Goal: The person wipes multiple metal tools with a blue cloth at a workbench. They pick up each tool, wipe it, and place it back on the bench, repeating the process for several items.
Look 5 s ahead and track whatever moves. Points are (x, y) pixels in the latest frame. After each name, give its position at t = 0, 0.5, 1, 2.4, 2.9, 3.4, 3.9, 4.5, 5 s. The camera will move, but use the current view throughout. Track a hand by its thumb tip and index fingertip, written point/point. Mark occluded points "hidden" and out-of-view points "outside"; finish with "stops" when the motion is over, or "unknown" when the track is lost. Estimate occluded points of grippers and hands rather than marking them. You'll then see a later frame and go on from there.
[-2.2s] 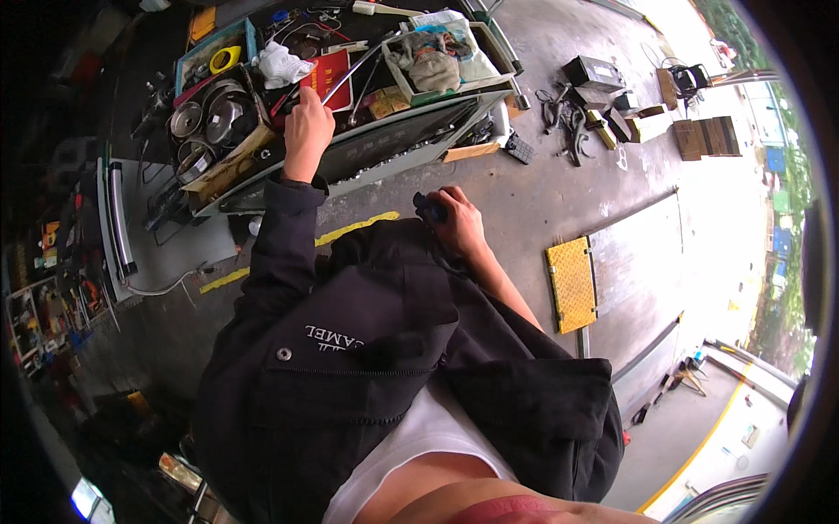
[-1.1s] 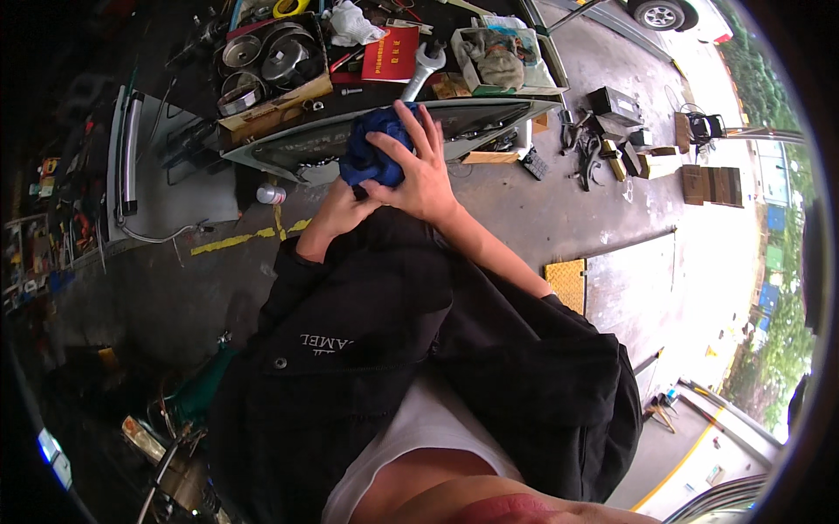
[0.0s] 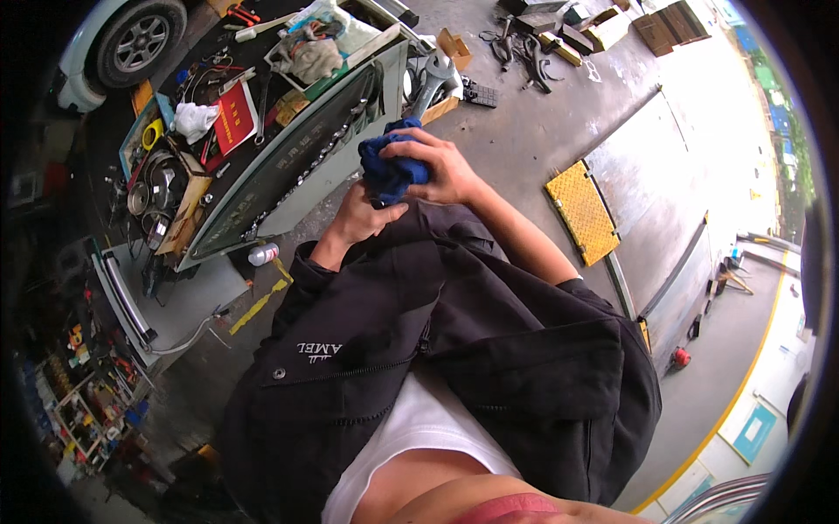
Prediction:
blue cloth: (392, 162) (406, 147) (471, 72) (479, 127) (481, 148) (468, 168) (519, 123) (467, 162) (453, 182)
large combination wrench: (412, 118) (428, 104) (440, 129) (449, 152) (478, 130) (473, 152) (462, 156) (443, 198) (465, 152)
left hand: (402, 213)/(396, 197) (424, 184)/(416, 168) (436, 200)/(421, 186) (421, 169)/(440, 190) (453, 185)/(438, 187) (451, 205)/(439, 204) (436, 202)/(449, 200) (417, 182)/(445, 183) (412, 194)/(444, 203)
right hand: (407, 185)/(388, 150) (415, 178)/(399, 139) (465, 96)/(478, 59) (481, 148)/(484, 110) (507, 137)/(468, 126) (482, 156)/(449, 150) (507, 126)/(516, 108) (473, 197)/(462, 170) (459, 220)/(454, 187)

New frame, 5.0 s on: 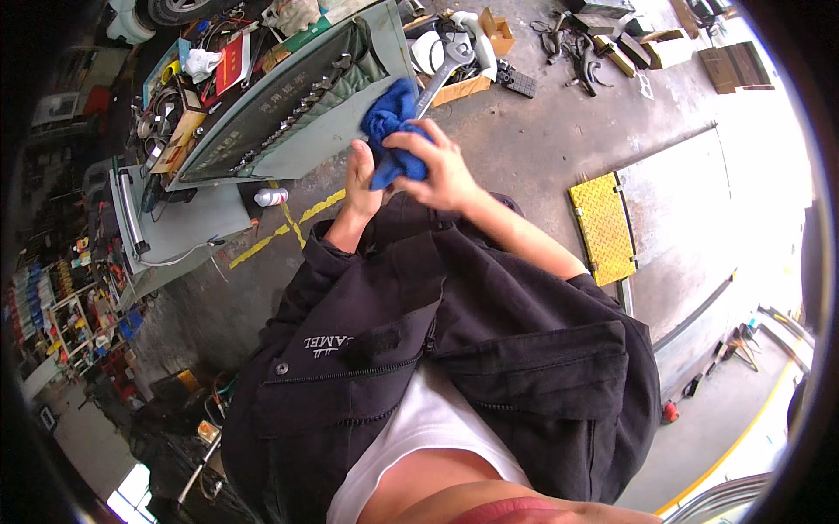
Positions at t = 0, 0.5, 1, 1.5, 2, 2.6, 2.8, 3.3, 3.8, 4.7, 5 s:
blue cloth: (395, 135) (453, 71) (431, 95) (436, 103) (508, 80) (447, 125) (423, 133) (409, 157) (403, 159) (440, 145) (448, 128)
large combination wrench: (421, 107) (421, 125) (402, 132) (394, 146) (431, 131) (384, 167) (397, 176) (454, 121) (443, 129) (394, 119) (405, 137)
left hand: (349, 141)/(395, 160) (376, 162)/(397, 156) (358, 157)/(384, 152) (358, 154)/(380, 150) (382, 160)/(394, 169) (361, 152)/(386, 156) (374, 156)/(407, 159) (368, 196)/(388, 182) (380, 179)/(389, 185) (356, 169)/(364, 160) (374, 175)/(366, 163)
right hand: (399, 177)/(391, 139) (458, 92)/(467, 64) (436, 118)/(437, 86) (420, 139)/(423, 103) (518, 86)/(540, 57) (465, 127)/(484, 75) (424, 139)/(422, 100) (431, 174)/(401, 164) (411, 178)/(389, 168) (451, 137)/(428, 124) (465, 108)/(424, 104)

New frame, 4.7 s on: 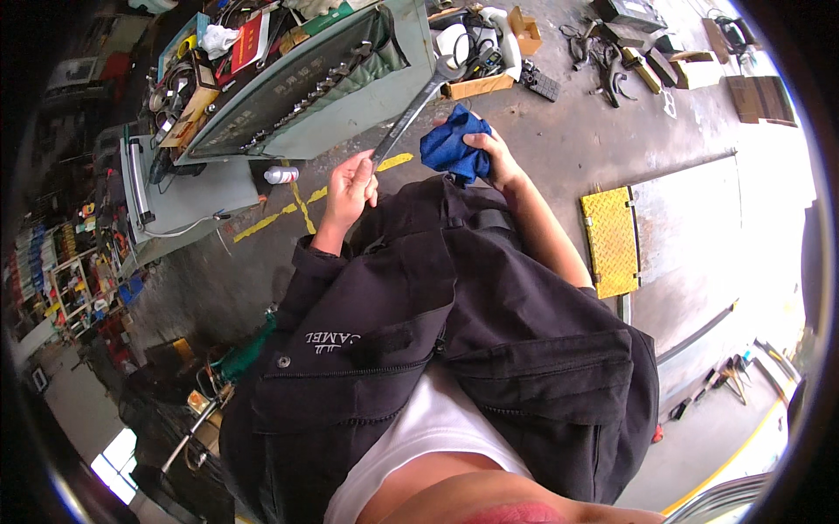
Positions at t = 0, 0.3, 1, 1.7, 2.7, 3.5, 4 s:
blue cloth: (455, 144) (464, 128) (425, 45) (404, 56) (304, 83) (284, 56) (272, 87)
large combination wrench: (410, 113) (420, 132) (420, 29) hidden hidden hidden hidden
small combination wrench: hidden hidden hidden (272, 37) (271, 55) (275, 90) (284, 55)
left hand: (366, 160)/(376, 151) (384, 167)/(377, 154) (338, 131)/(336, 119) (278, 68)/(268, 65) (264, 79)/(270, 88) (270, 109)/(284, 109) (273, 107)/(276, 101)
right hand: (467, 138)/(445, 121) (484, 109)/(443, 100) (431, 43)/(432, 20) (398, 55)/(411, 29) (294, 85)/(311, 61) (285, 62)/(282, 37) (280, 102)/(259, 80)

